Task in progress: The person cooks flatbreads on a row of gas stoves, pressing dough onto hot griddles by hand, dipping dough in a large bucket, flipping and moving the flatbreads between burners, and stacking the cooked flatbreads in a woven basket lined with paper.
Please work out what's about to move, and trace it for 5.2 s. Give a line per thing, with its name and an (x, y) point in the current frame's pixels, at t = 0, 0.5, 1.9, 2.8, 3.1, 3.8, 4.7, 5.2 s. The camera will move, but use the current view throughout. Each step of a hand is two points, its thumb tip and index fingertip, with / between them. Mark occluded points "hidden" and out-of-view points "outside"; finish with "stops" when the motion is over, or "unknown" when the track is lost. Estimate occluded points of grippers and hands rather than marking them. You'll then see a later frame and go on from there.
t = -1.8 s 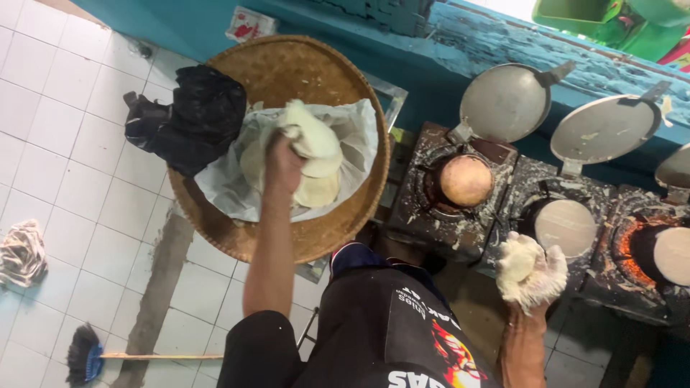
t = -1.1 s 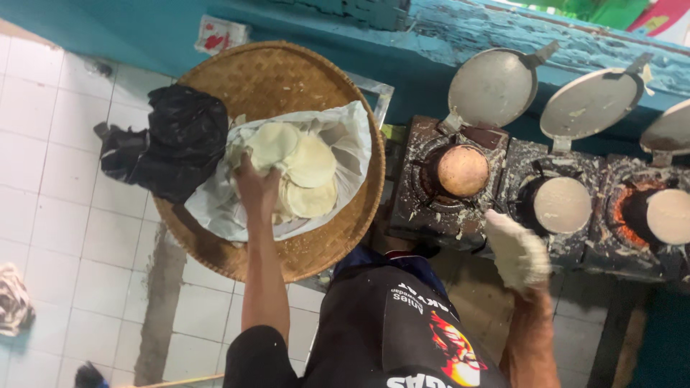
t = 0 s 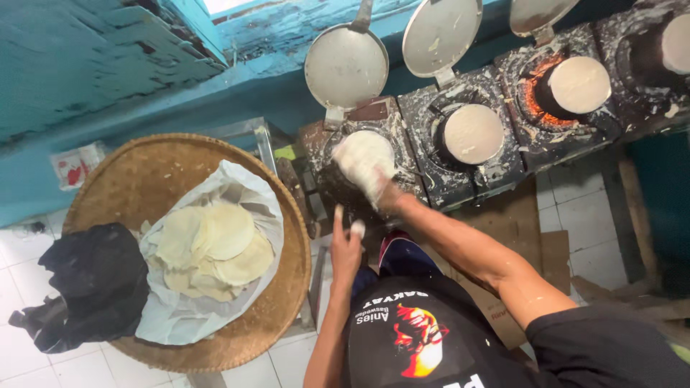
lump of sticky white dough: (364, 162) (348, 161) (627, 341) outside hidden hidden hidden hidden
left hand: (358, 228)/(338, 207) (350, 204)/(337, 187) (407, 295)/(407, 285) outside outside outside outside outside
right hand: (343, 168)/(335, 150) (340, 181)/(333, 167) (657, 339)/(649, 310) outside outside outside outside outside

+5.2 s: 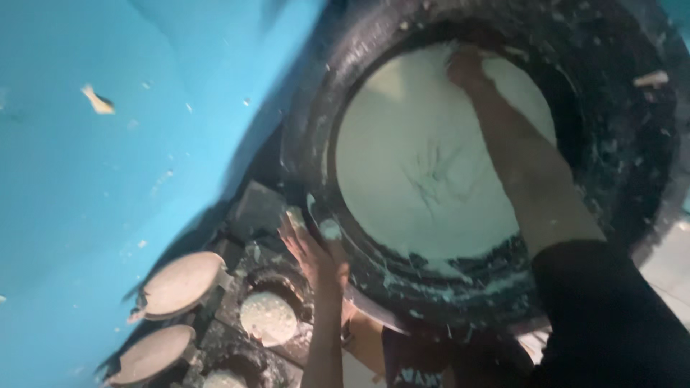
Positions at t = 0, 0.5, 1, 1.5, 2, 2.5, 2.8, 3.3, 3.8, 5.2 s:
left hand: (331, 232)/(294, 216) (326, 232)/(292, 216) (329, 233)/(297, 219) (330, 235)/(304, 227) (332, 228)/(303, 216) (334, 222)/(305, 208) (332, 224)/(302, 212) (362, 222)/(360, 197) (451, 191)/(462, 162) (418, 267)/(422, 253)
right hand: (441, 51)/(445, 46) (336, 167)/(339, 163) (485, 111)/(486, 95) (518, 154)/(518, 156) (474, 233)/(469, 235) (430, 188)/(433, 182) (381, 193)/(371, 185) (426, 253)/(416, 242) (446, 181)/(444, 164) (601, 188)/(592, 175)

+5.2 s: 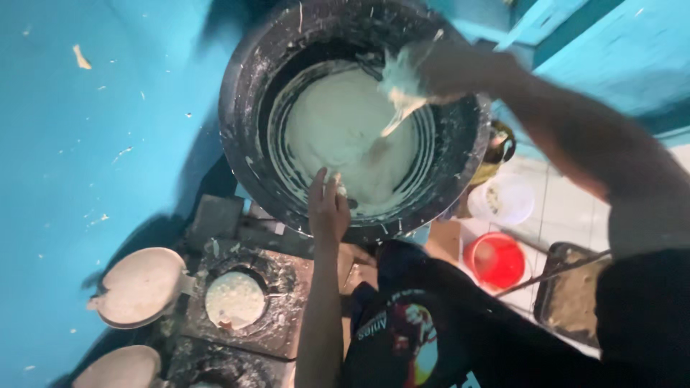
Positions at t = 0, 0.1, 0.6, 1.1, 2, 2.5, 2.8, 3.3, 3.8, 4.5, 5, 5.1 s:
lump of sticky white dough: (403, 84) (423, 25) (404, 97) (380, 130) (407, 180) (395, 185) (289, 229) (230, 292) (227, 276) (232, 296) (214, 234) (222, 233)
round pale flatbread stack: (235, 301) (235, 301) (235, 301) (235, 301) (234, 296) (278, 352) outside outside outside outside outside outside
left hand: (338, 190)/(336, 175) (339, 189)/(337, 174) (276, 257)/(258, 247) (227, 300)/(195, 305) (231, 286)/(202, 273) (259, 355)/(251, 344) outside outside (240, 369)/(199, 379) outside (209, 387)/outside (216, 382)/outside
right hand: (428, 91)/(424, 90) (462, 39)/(458, 38) (390, 79)/(383, 83) (383, 104)/(374, 109) (428, 167)/(411, 165) (413, 161)/(391, 160) (280, 222)/(272, 233) (214, 297)/(214, 305) (233, 287)/(233, 294) (217, 308)/(220, 320) (193, 226)/(192, 236) (196, 223)/(199, 239)

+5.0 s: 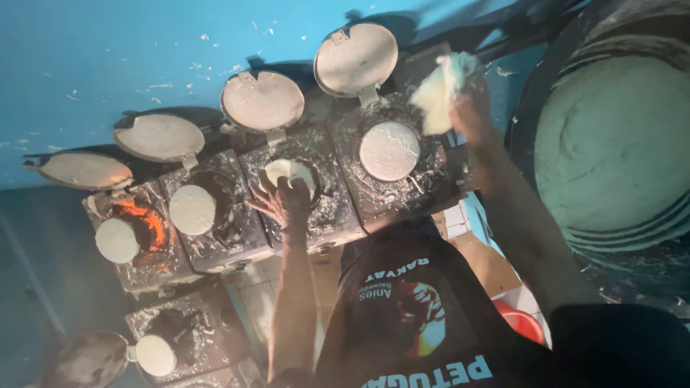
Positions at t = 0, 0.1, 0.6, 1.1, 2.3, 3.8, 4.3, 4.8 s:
lump of sticky white dough: (443, 92) (442, 96) (440, 150) (403, 248) (297, 182) (321, 148) (326, 148) (215, 202)
round pale flatbread stack: (288, 178) (286, 177) (288, 183) (296, 183) (196, 204) (186, 202) (189, 203) (63, 319)
left hand: (300, 178)/(284, 178) (309, 181)/(285, 177) (302, 204)/(292, 180) (291, 202)/(295, 186) (211, 223)/(209, 209) (210, 197)/(193, 195) (212, 205)/(194, 200) (91, 335)/(80, 327)
right hand: (446, 67)/(424, 71) (443, 66)/(419, 79) (467, 108)/(428, 122) (419, 246)/(385, 230) (278, 193)/(281, 173) (317, 150)/(313, 140) (332, 129)/(312, 130) (199, 202)/(199, 190)

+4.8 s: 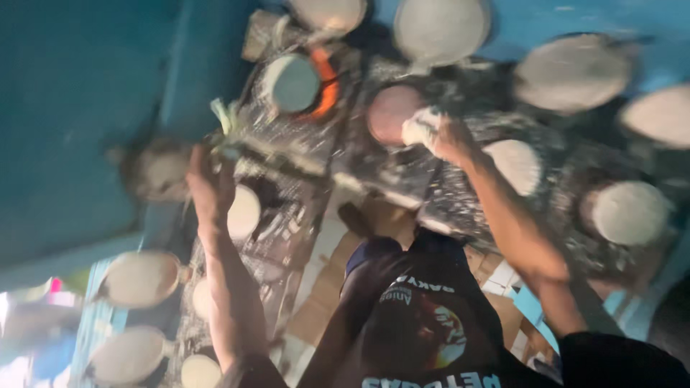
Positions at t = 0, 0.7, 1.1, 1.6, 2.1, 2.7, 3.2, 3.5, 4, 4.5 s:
lump of sticky white dough: (423, 128) (407, 114) (411, 99) (472, 98) (478, 109) (443, 156) (448, 122) (399, 119) (290, 75) (295, 77)
round pale flatbread stack: (224, 124) (236, 208) (235, 210) (231, 207) (231, 207) (231, 207) (231, 207) (231, 207) (229, 209) (239, 210)
thin round flatbread: (292, 83) (292, 83) (292, 83) (292, 83) (292, 83) (295, 79) (295, 73) (247, 65) (231, 208) (240, 209)
left hand: (229, 159)/(221, 143) (251, 238)/(249, 221) (253, 247)/(242, 217) (275, 166)/(270, 145) (313, 109)/(299, 59) (289, 80)/(283, 69) (304, 83)/(303, 64) (225, 75)/(233, 66) (240, 227)/(236, 214) (257, 238)/(250, 223)
right hand: (416, 118)/(413, 104) (378, 121)/(387, 104) (389, 98)/(404, 81) (489, 89)/(488, 82) (504, 77)/(462, 77) (458, 127)/(419, 134) (453, 115)/(416, 116) (405, 102)/(377, 109) (273, 85)/(281, 67) (276, 95)/(287, 71)

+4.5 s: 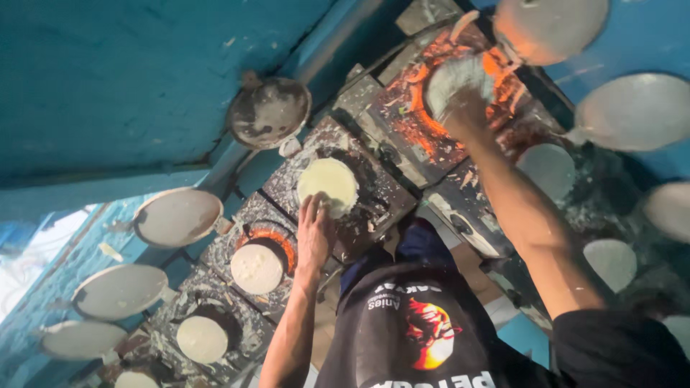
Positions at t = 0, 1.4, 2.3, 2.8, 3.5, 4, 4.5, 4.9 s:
lump of sticky white dough: (458, 84) (490, 59) (320, 181) (335, 173) (335, 168) (332, 166) (355, 139) (374, 147)
round pale flatbread stack: (328, 188) (328, 187) (231, 247) (258, 263) (255, 263) (253, 266) (253, 269) (252, 262)
thin round flatbread: (328, 186) (327, 187) (232, 246) (258, 263) (256, 263) (253, 266) (254, 268) (252, 261)
left hand: (330, 221)/(329, 203) (362, 196)/(328, 187) (252, 270)/(241, 260) (282, 287)/(271, 275) (296, 255)/(270, 254) (288, 262)/(270, 262) (293, 252)/(264, 257) (280, 260)/(264, 262)
right hand: (430, 92)/(447, 71) (521, 11)/(490, 22) (314, 196)/(304, 183) (331, 209)/(329, 196) (328, 195)/(329, 181) (317, 180)/(324, 164) (341, 121)/(336, 129) (372, 113)/(349, 125)

